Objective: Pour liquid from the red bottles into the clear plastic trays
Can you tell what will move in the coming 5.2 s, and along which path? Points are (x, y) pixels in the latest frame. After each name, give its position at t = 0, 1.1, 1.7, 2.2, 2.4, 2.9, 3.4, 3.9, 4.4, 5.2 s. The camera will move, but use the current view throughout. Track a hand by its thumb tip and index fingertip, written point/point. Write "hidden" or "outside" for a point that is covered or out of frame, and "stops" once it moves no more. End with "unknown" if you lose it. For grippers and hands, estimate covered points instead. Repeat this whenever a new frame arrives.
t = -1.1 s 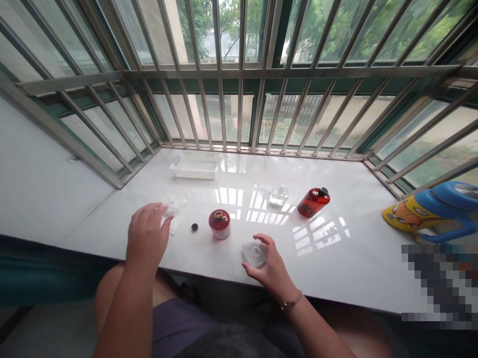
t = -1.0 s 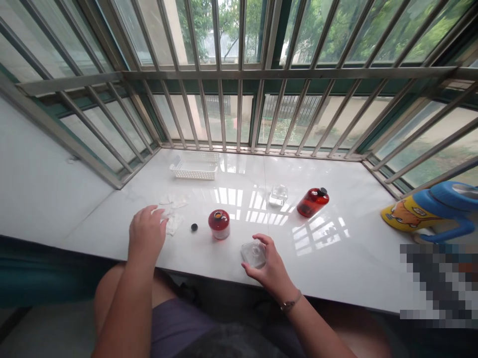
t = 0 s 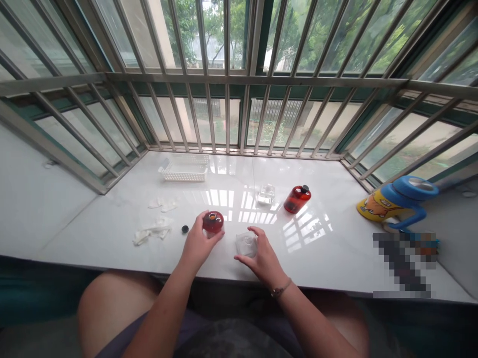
red bottle with white label: (213, 224) (254, 267) (298, 259) (293, 257) (283, 255) (279, 252) (279, 250) (280, 246) (282, 245) (283, 243)
clear square container: (246, 246) (264, 236) (264, 236) (254, 247) (250, 252) (249, 257) stops
left hand: (221, 231)/(209, 213) (258, 290)/(260, 245) (268, 254)/(257, 221) (258, 258)/(254, 233) (251, 262)/(246, 237) (253, 269)/(249, 241) (256, 271)/(248, 242) stops
right hand: (238, 255)/(250, 228) (249, 285)/(256, 246) (283, 265)/(301, 244) (282, 263)/(296, 241) (280, 261)/(287, 239) (282, 256)/(277, 237) (287, 253)/(275, 234) (287, 248)/(272, 232) (289, 246)/(271, 232) (289, 245)/(272, 231)

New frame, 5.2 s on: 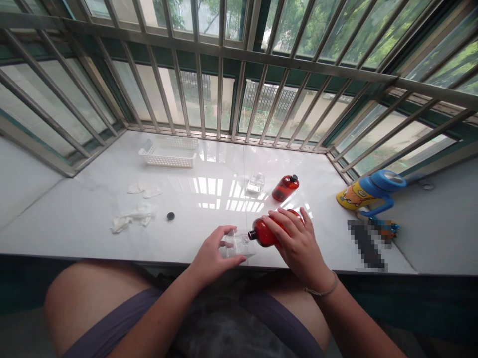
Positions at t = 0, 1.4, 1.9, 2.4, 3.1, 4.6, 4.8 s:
red bottle with white label: (271, 229) (275, 225) (276, 224) (277, 222) (279, 220) stops
right hand: (277, 231)/(261, 217) (277, 228)/(264, 217) (279, 227)/(264, 216) (279, 225)/(265, 215) (281, 223)/(265, 213) (281, 219)/(264, 211) (281, 219)/(263, 210)

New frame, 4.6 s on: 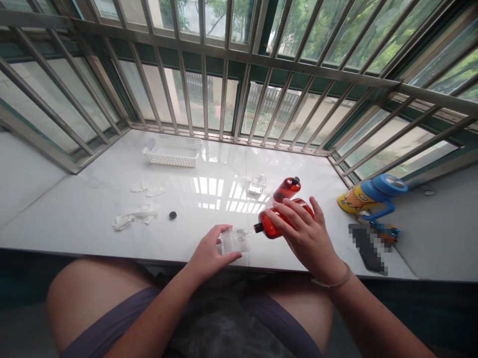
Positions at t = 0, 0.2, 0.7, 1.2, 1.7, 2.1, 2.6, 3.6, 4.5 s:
right hand: (283, 221)/(267, 212) (283, 220)/(266, 211) (283, 220)/(265, 211) (284, 220)/(265, 212) (283, 221)/(264, 213) (282, 220)/(263, 213) (283, 219)/(264, 212) (281, 217)/(261, 213) (277, 218)/(258, 217)

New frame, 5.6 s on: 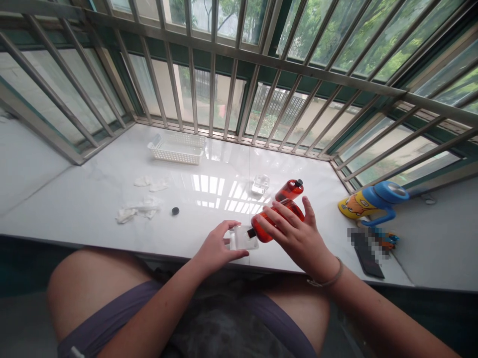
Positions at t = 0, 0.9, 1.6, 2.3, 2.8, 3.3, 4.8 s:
clear square container: (244, 238) (233, 230) (239, 228) (239, 228) (228, 232) (230, 233) (225, 233)
small black bottle cap: (176, 211) (176, 211) (180, 210) (244, 237) (234, 228) (235, 227) hidden
left hand: (247, 253)/(240, 226) (229, 247)/(224, 220) (184, 212)/(184, 206) (231, 238)/(226, 227) (229, 240)/(229, 220) stops
right hand: (277, 225)/(257, 219) (258, 230)/(274, 212) (275, 248)/(291, 232) (239, 242)/(239, 231) (232, 233)/(228, 223) (233, 235)/(238, 226) (233, 235)/(225, 232)

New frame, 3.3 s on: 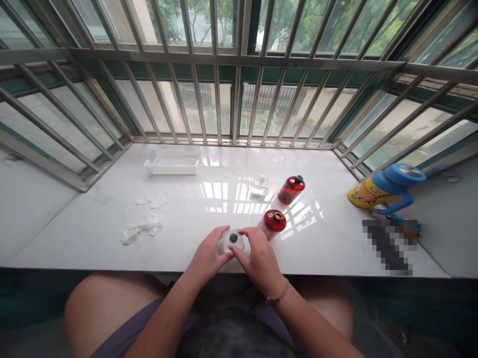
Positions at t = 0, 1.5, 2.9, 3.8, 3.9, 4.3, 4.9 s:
red bottle with white label: (273, 224) (273, 224) (277, 222) (276, 222) (276, 222) (278, 223) (313, 220)
small black bottle cap: (234, 238) hidden (280, 216) (279, 218) (279, 217) (280, 218) (325, 211)
left hand: (232, 251)/(231, 229) (235, 250)/(231, 230) (282, 230)/(279, 202) (282, 231)/(278, 203) (282, 232)/(278, 203) (283, 235)/(277, 206) (152, 228)/(156, 220)
right hand: (234, 245)/(238, 235) (236, 245)/(226, 242) (277, 222)/(283, 208) (279, 224)/(288, 213) (279, 222)/(286, 214) (279, 220)/(289, 221) (318, 215)/(329, 206)

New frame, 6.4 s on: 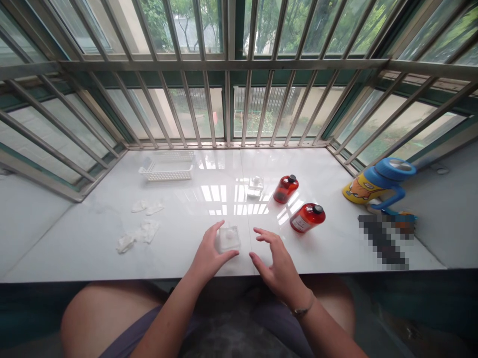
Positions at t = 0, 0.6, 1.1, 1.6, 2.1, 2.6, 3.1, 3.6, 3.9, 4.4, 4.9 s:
red bottle with white label: (307, 218) (307, 218) (307, 218) (307, 218) (307, 218) (307, 218) (302, 210) (298, 198) (299, 202) (293, 228) (287, 219)
clear square container: (229, 239) (229, 240) (229, 240) (229, 238) (243, 230) (258, 211) stops
translucent white lid: (229, 235) (231, 235) (230, 235) (229, 233) (243, 225) (260, 207) stops
small black bottle cap: (318, 209) (318, 209) (318, 209) (318, 209) (318, 209) (318, 209) (314, 201) (309, 191) (309, 195) (303, 223) (296, 212)
clear square container: (255, 188) (255, 188) (255, 188) (255, 188) (255, 188) (255, 188) (257, 185) (227, 197) (211, 224) (211, 233) (211, 233)
left hand: (235, 248)/(225, 223) (233, 247)/(227, 226) (231, 247)/(227, 227) (232, 246)/(229, 227) (245, 237)/(241, 219) (265, 216)/(250, 194) (262, 192)/(259, 176) (233, 203)/(229, 190) (218, 229)/(212, 214) (216, 239)/(211, 222) (216, 240)/(211, 223)
right hand: (255, 253)/(256, 239) (239, 248)/(247, 234) (236, 248)/(243, 231) (230, 237)/(236, 230) (241, 228)/(252, 221) (300, 215)/(310, 202) (293, 209)/(297, 198) (291, 200)/(295, 189) (290, 203)/(294, 193) (283, 229)/(286, 216) (278, 221)/(282, 209)

